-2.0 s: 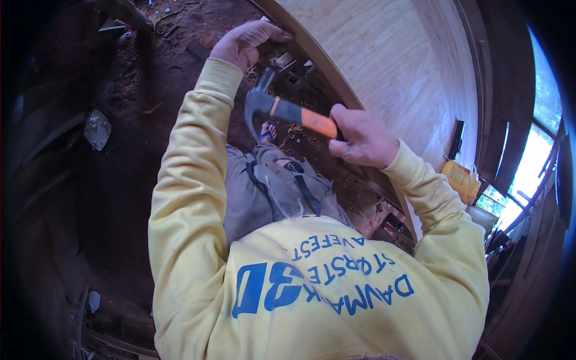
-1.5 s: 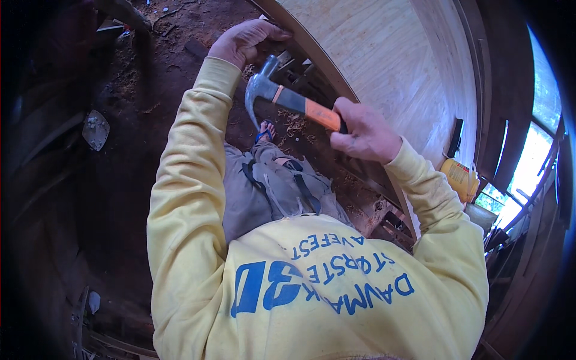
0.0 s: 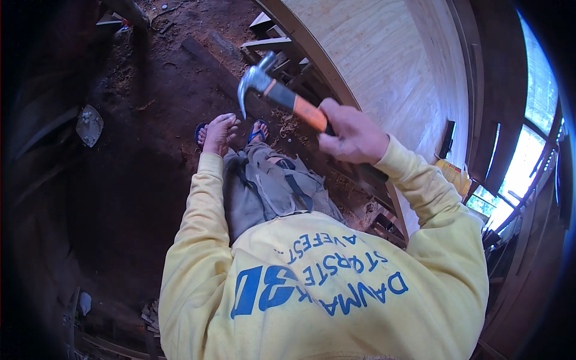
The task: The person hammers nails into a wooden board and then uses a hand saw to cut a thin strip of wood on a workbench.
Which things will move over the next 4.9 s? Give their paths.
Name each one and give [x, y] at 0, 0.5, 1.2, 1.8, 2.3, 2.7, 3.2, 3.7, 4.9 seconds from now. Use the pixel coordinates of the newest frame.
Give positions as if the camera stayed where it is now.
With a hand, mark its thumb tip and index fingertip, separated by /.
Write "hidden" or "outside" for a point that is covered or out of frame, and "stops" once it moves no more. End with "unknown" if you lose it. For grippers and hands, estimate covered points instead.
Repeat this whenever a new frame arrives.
claw hammer with orange and black handle: [295, 103] [292, 110] [304, 98] [302, 92] [296, 95] [292, 102] [282, 125] [296, 101] [314, 107]
left hand: [232, 113]/[233, 112] [233, 101]/[238, 100] [292, 27]/[295, 25] [291, 30]/[294, 29] [241, 57]/[250, 60] [234, 99]/[238, 101] [225, 109]/[227, 108] [222, 110]/[224, 109] [230, 114]/[232, 113]
right hand: [325, 131]/[329, 114] [322, 146]/[326, 126] [327, 136]/[332, 117] [327, 128]/[333, 110] [329, 128]/[332, 112] [325, 136]/[328, 117] [325, 145]/[324, 129] [328, 141]/[326, 124] [339, 147]/[337, 132]

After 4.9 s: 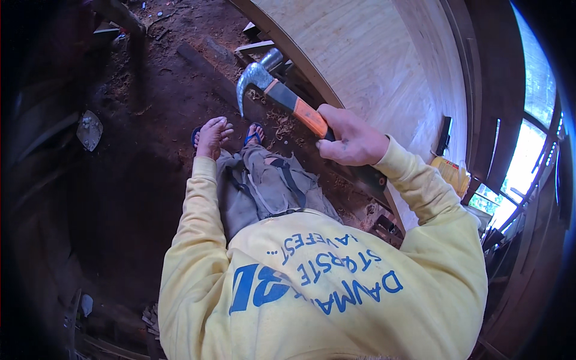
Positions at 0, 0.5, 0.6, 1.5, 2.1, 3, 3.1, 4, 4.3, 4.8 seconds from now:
claw hammer with orange and black handle: [296, 105] [283, 106] [281, 103] [270, 119] [292, 89] [280, 115] [285, 107] [294, 83] [293, 82] [290, 90]
left hand: [222, 116]/[224, 116] [222, 133]/[223, 135] [225, 137]/[226, 140] stops
right hand: [322, 144]/[321, 129] [308, 135]/[313, 120] [304, 134]/[310, 117] [301, 148]/[304, 128] [315, 127]/[318, 112] [313, 138]/[315, 123] [315, 130]/[318, 117] [316, 115]/[320, 102] [316, 122]/[320, 110] [312, 120]/[317, 105]

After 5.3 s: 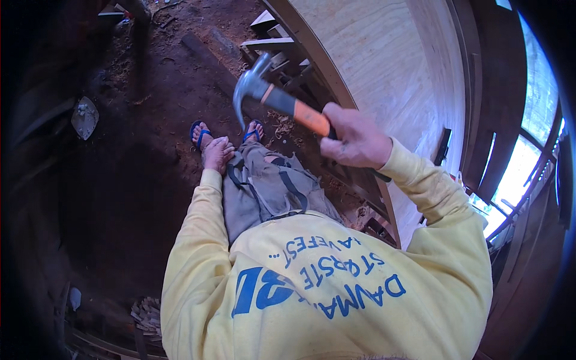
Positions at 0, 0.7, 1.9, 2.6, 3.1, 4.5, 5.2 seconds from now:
claw hammer with orange and black handle: [295, 109] [318, 83] [320, 80] [316, 83] [309, 98] [382, 186] [387, 199]
left hand: [227, 133]/[227, 135] [226, 132]/[227, 132] [228, 56]/[260, 55] [241, 19]/[295, 26] [233, 23]/[290, 28] [368, 102]/[377, 98] [389, 103]/[398, 92]
right hand: [326, 138]/[332, 120] [335, 119]/[342, 107] [339, 121]/[344, 111] [335, 120]/[348, 108] [327, 135]/[341, 121] [369, 198]/[369, 202] [377, 210]/[375, 214]

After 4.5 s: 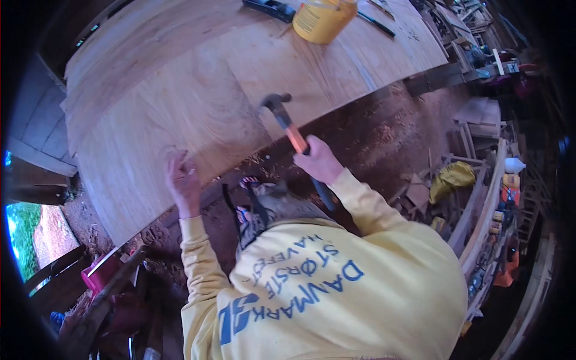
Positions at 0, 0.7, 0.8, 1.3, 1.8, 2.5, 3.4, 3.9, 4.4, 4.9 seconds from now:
claw hammer with orange and black handle: [291, 130] [320, 113] [334, 105] [389, 134] [372, 189] [383, 168] [379, 176] [378, 171] [393, 159] [345, 138]
small bunch of nails: hidden hidden hidden [407, 28] [407, 28] [405, 34] [406, 33] [410, 33] [403, 72] [277, 174]
left hand: [189, 158]/[184, 149] [201, 110]/[187, 100] [198, 112]/[185, 102] [304, 71]/[304, 60] [388, 41]/[386, 39] [401, 34]/[398, 32] [403, 32]/[400, 30] [405, 30]/[403, 30] [399, 77]/[400, 76] [273, 167]/[271, 164]
right hand: [296, 156]/[306, 150] [325, 136]/[333, 134] [337, 128]/[344, 127] [379, 144]/[382, 149] [371, 186]/[372, 196] [382, 167]/[381, 178] [379, 174]/[376, 185] [377, 169]/[375, 182] [380, 161]/[380, 166] [356, 147]/[354, 141]

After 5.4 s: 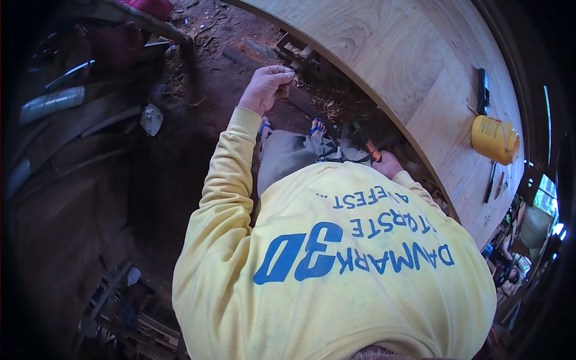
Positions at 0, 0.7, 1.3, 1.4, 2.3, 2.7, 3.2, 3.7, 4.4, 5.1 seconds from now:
claw hammer with orange and black handle: [369, 145] [339, 121] [313, 103] [305, 97] [278, 55] [273, 56] [281, 50] [270, 58] [276, 51] [286, 42]
small bunch of nails: [292, 76] [258, 35] [243, 20] [241, 17] [242, 13] [240, 12] hidden hidden hidden hidden
left hand: [293, 70]/[292, 71] [280, 38]/[276, 39] [265, 24]/[263, 25] [264, 21]/[261, 22] [265, 15]/[268, 14] [267, 16]/[269, 13] [266, 13]/[268, 12] [240, 29]/[244, 30] [226, 95]/[227, 98] [224, 107]/[222, 110]
right hand: [373, 160]/[377, 157] [344, 142]/[352, 139] [319, 126]/[329, 121] [313, 121]/[324, 116] [297, 78]/[313, 70] [296, 75]/[312, 64] [303, 71]/[314, 58] [297, 74]/[306, 59] [299, 68]/[309, 55] [301, 62]/[311, 51]

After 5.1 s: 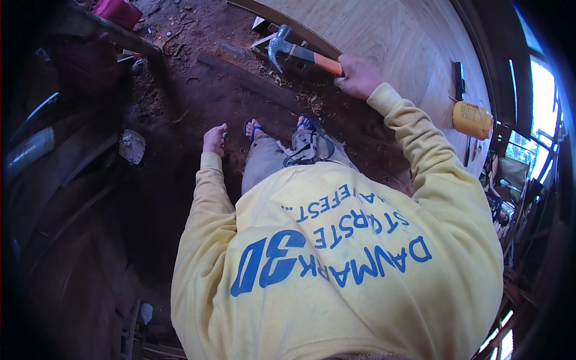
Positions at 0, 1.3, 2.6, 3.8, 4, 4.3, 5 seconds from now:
claw hammer with orange and black handle: [315, 58] [302, 64] [289, 96] [306, 63] [289, 92] [300, 71] [313, 59]
right hand: [333, 81]/[339, 69] [332, 85]/[337, 71] [321, 99]/[326, 84] [328, 84]/[339, 72] [320, 103]/[327, 86] [327, 91]/[336, 79] [330, 80]/[340, 72]

